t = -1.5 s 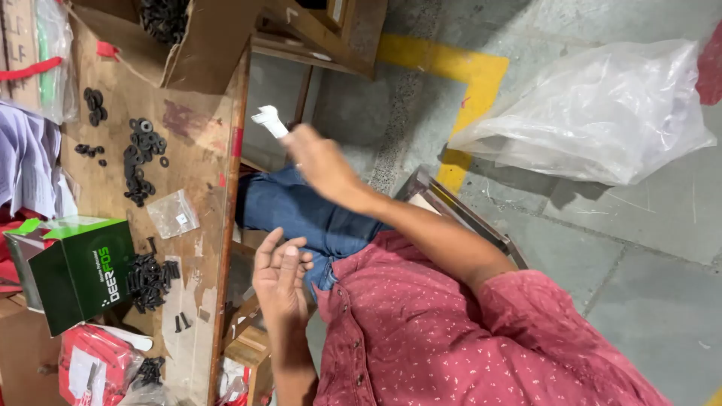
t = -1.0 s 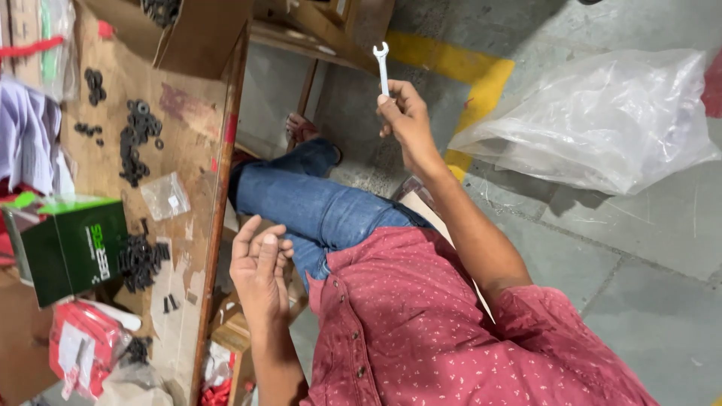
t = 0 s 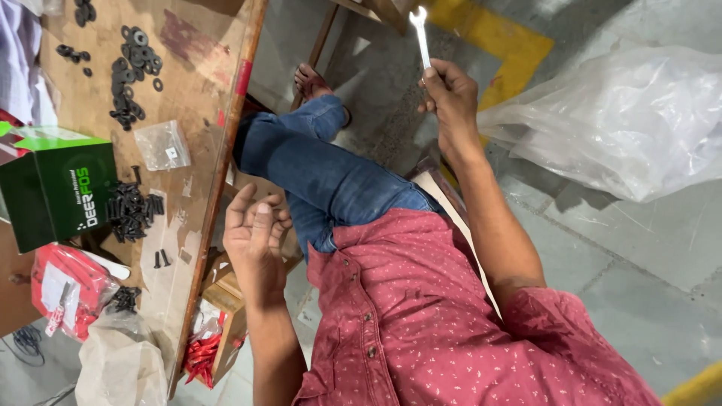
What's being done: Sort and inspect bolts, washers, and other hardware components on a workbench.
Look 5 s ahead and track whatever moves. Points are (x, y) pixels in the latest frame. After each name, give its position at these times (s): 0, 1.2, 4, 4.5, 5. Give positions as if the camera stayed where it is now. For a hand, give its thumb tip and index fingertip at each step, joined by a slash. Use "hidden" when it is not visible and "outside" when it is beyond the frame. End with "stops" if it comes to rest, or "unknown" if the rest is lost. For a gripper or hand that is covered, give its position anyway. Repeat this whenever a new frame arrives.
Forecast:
silver open-ended wrench: (423, 43) (387, 18) hidden hidden hidden
black bolt: hidden hidden hidden outside (201, 115)
left hand: (262, 207)/(253, 187) (208, 153)/(193, 137) (224, 154)/(212, 146) (221, 155)/(211, 143) (173, 188)/(162, 170)
right hand: (427, 70)/(421, 63) (399, 47)/(396, 39) outside outside unknown

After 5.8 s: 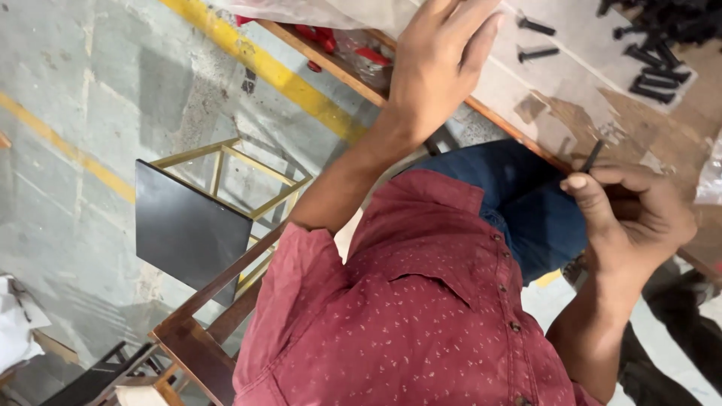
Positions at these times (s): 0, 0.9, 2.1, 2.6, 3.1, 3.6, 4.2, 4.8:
black bolt: (591, 157) (604, 149) (583, 122) (582, 131) hidden hidden outside outside
left hand: (492, 18)/outside (455, 6)/(458, 8) (556, 107)/(573, 86) outside (586, 171)/(595, 137) (626, 223)/(640, 206) (604, 218)/(618, 208) (634, 220)/(647, 208)
right hand: (578, 173)/(595, 177) (592, 164)/(626, 153) (573, 141)/(592, 121) (570, 155)/(588, 137) (553, 199)/(594, 165) outside outside unknown

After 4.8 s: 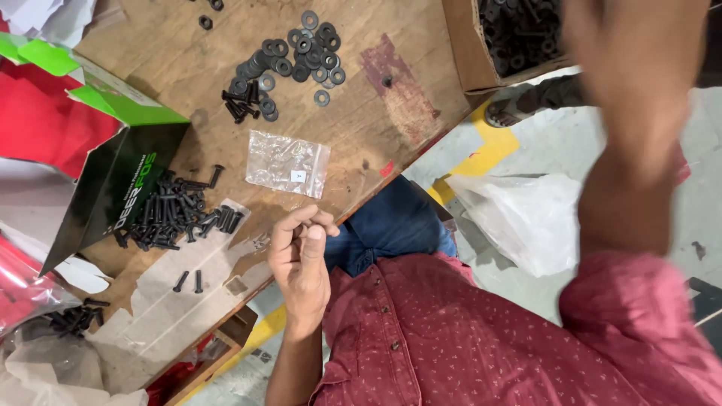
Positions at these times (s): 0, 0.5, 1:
left hand: (316, 232)/(311, 212) (309, 229)/(304, 209) (340, 208)/(348, 181)

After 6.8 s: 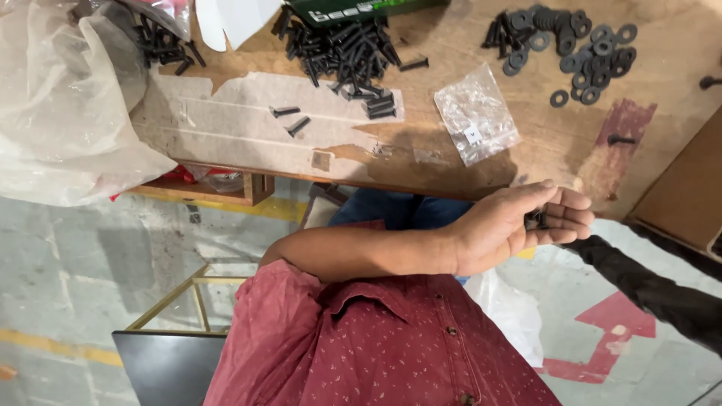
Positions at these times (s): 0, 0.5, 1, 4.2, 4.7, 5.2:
red zippered hardware pouch: hidden outside outside (641, 67) (581, 147) (510, 210)
green and black Deerfos carton: (350, 9) outside outside stops
left hand: (550, 184)/(579, 207) (538, 160)/(546, 198) (545, 179)/(511, 220) (548, 90)/(565, 77) (512, 149)/(557, 165) (435, 220)/(466, 243)

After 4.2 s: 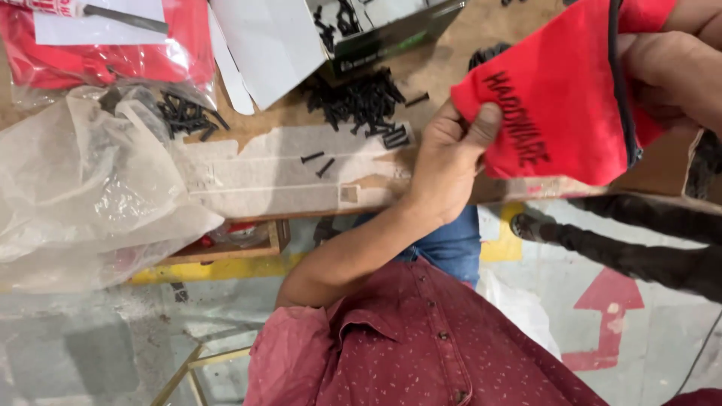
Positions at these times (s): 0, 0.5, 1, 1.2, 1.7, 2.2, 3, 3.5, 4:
red zippered hardware pouch: (558, 101) (529, 159) (472, 222) (474, 234) (459, 240) (431, 232) (485, 207) hidden hidden
left hand: (492, 119)/(502, 111) (474, 164)/(516, 172) (415, 230)/(447, 247) (409, 241)/(445, 258) (396, 237)/(431, 263) (400, 264)/(420, 268) (478, 242)/(495, 244) unknown

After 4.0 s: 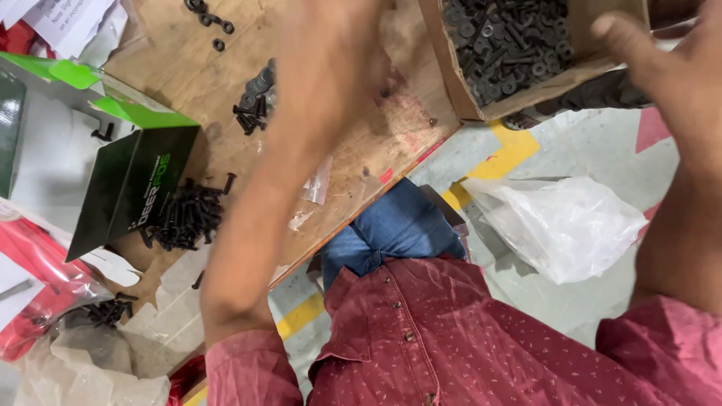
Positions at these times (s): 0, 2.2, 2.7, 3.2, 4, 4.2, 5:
black bolt: hidden hidden hidden hidden (307, 195) (299, 198) (260, 201)
black bolt: hidden hidden hidden (247, 187) hidden hidden (259, 222)
left hand: (402, 43)/outside (355, 197)/(359, 177) (301, 216)/(283, 210) (264, 202)/(250, 191) (261, 202)/(246, 200) (266, 204)/(247, 201) (272, 217)/(257, 213)

